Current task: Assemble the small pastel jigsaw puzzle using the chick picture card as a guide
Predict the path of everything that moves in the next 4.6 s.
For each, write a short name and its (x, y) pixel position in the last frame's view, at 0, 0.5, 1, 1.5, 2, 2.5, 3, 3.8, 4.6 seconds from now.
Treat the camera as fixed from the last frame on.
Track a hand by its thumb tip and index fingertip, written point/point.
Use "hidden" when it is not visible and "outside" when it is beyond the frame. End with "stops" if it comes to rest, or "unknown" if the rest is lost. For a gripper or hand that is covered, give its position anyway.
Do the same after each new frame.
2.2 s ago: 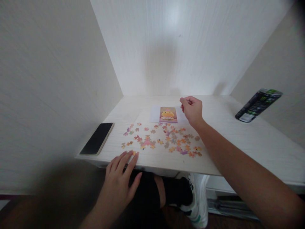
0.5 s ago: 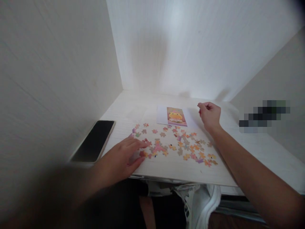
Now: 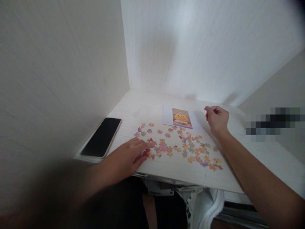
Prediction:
left hand: (146, 156)/(155, 148) (144, 156)/(152, 151) (143, 157)/(149, 159) (134, 153)/(142, 155) (148, 159)/(152, 153) (151, 162)/(158, 156) (152, 160)/(158, 155) (165, 164)/(168, 156) (171, 161)/(170, 158)

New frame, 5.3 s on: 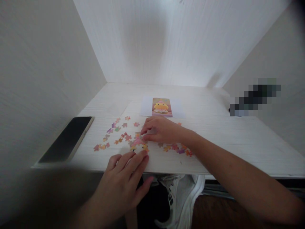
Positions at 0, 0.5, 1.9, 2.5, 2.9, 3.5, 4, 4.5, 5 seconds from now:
left hand: (148, 175)/(150, 161) (152, 181)/(154, 164) (151, 170)/(154, 163) (146, 155)/(142, 150) (143, 152)/(141, 146) (141, 154)/(143, 146) (139, 155)/(144, 153) (143, 160)/(146, 153) (150, 172)/(157, 173)
right hand: (144, 138)/(142, 137) (143, 140)/(141, 139) (142, 141)/(141, 141) (142, 141)/(141, 140) (142, 140)/(140, 140) (143, 140)/(141, 140) (142, 138)/(141, 137) (146, 145)/(144, 144) (195, 79)/(192, 84)

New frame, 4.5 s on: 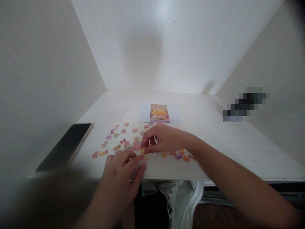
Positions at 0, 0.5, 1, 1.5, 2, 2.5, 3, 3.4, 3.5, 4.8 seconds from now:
yellow jigsaw piece: (142, 158) (142, 160) (141, 161) (141, 163) (141, 162) (137, 159) (137, 159) (136, 159) (136, 159) (162, 162)
left hand: (142, 166)/(145, 160) (149, 179)/(155, 179) (139, 166)/(145, 165) (137, 165)/(142, 152) (145, 180)/(147, 169) (143, 179)/(142, 165) (140, 179)/(140, 169) (134, 176)/(136, 168) (136, 177)/(138, 166) (160, 184)/(164, 169)
right hand: (145, 151)/(143, 150) (190, 89)/(188, 93) (186, 93)/(185, 97) (184, 94)/(183, 98) (184, 95)/(182, 98) (183, 96)/(182, 99) (182, 97)/(181, 100) (182, 97)/(181, 100) (182, 97)/(181, 100) (189, 94)/(184, 101)

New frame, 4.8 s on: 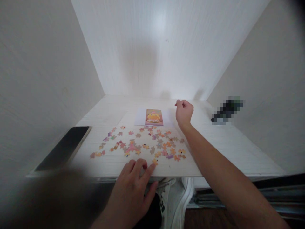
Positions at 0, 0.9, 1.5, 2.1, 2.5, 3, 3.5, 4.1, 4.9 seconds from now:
orange and pink jigsaw piece: hidden hidden hidden (173, 139) (165, 134) (142, 118) (145, 121) (157, 109) (158, 117)
left hand: (152, 181)/(156, 167) (166, 145)/(165, 145) (165, 144)/(165, 145) (171, 142)/(174, 139) (166, 136)/(165, 137) (143, 118)/(142, 117) (143, 122)/(143, 121) (137, 115)/(138, 116) (135, 117)/(136, 118)
right hand: (179, 101)/(175, 107) (181, 100)/(178, 107) (181, 101)/(178, 107) (180, 101)/(177, 107) (180, 102)/(177, 107) (174, 103)/(172, 109) (147, 121)/(149, 127) (158, 111)/(161, 114) (159, 117)/(160, 120)

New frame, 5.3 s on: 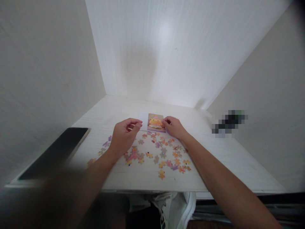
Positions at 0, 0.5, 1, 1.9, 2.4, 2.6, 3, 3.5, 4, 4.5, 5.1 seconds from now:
orange and pink jigsaw piece: (162, 121) (150, 128) (163, 122) (157, 127) (154, 129) (155, 126) (156, 126) (157, 126) stops
pink and orange jigsaw piece: (125, 132) (125, 132) (125, 132) (125, 132) (125, 132) (125, 132) (125, 134) (124, 135) (124, 135) (137, 126) (141, 127)
left hand: (142, 124)/(142, 124) (149, 131)/(148, 126) (149, 134)/(148, 133) (104, 130)/(108, 131) (111, 135)/(116, 136) (118, 133)/(122, 132) (124, 134)/(126, 133) (122, 136)/(125, 136) (121, 136)/(125, 136) (139, 129)/(138, 125) (143, 131)/(142, 126)
right hand: (164, 122)/(163, 125) (154, 127)/(156, 132) (162, 124)/(163, 126) (157, 138)/(160, 139) (156, 130)/(155, 131) (157, 128)/(157, 129) (157, 127)/(157, 128) (157, 127)/(157, 128) stops

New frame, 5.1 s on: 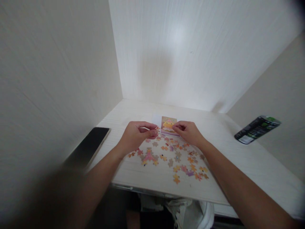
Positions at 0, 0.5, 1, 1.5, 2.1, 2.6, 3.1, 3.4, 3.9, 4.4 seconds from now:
orange and pink jigsaw piece: (172, 127) (172, 126) (176, 122) (176, 122) (164, 131) (163, 132) (162, 135) (161, 138) (162, 136) (165, 132)
pink and orange jigsaw piece: (157, 129) (160, 131) (159, 130) (159, 130) (162, 132) (160, 131) (160, 134) (160, 137) (160, 135) (160, 131)
left hand: (159, 133)/(157, 128) (160, 135)/(161, 132) (158, 133)/(160, 131) (158, 133)/(159, 131) (158, 135)/(167, 133) (160, 135)/(160, 127) (159, 134)/(160, 133) (160, 135)/(162, 137) (161, 138)/(161, 134) (159, 134)/(159, 131)
right hand: (173, 127)/(173, 130) (174, 127)/(173, 129) (178, 123)/(177, 125) (178, 123)/(177, 124) (167, 134)/(163, 135) (165, 133)/(164, 137) (164, 136)/(164, 139) (162, 143)/(161, 144) (162, 139)/(163, 144) (167, 132)/(166, 131)

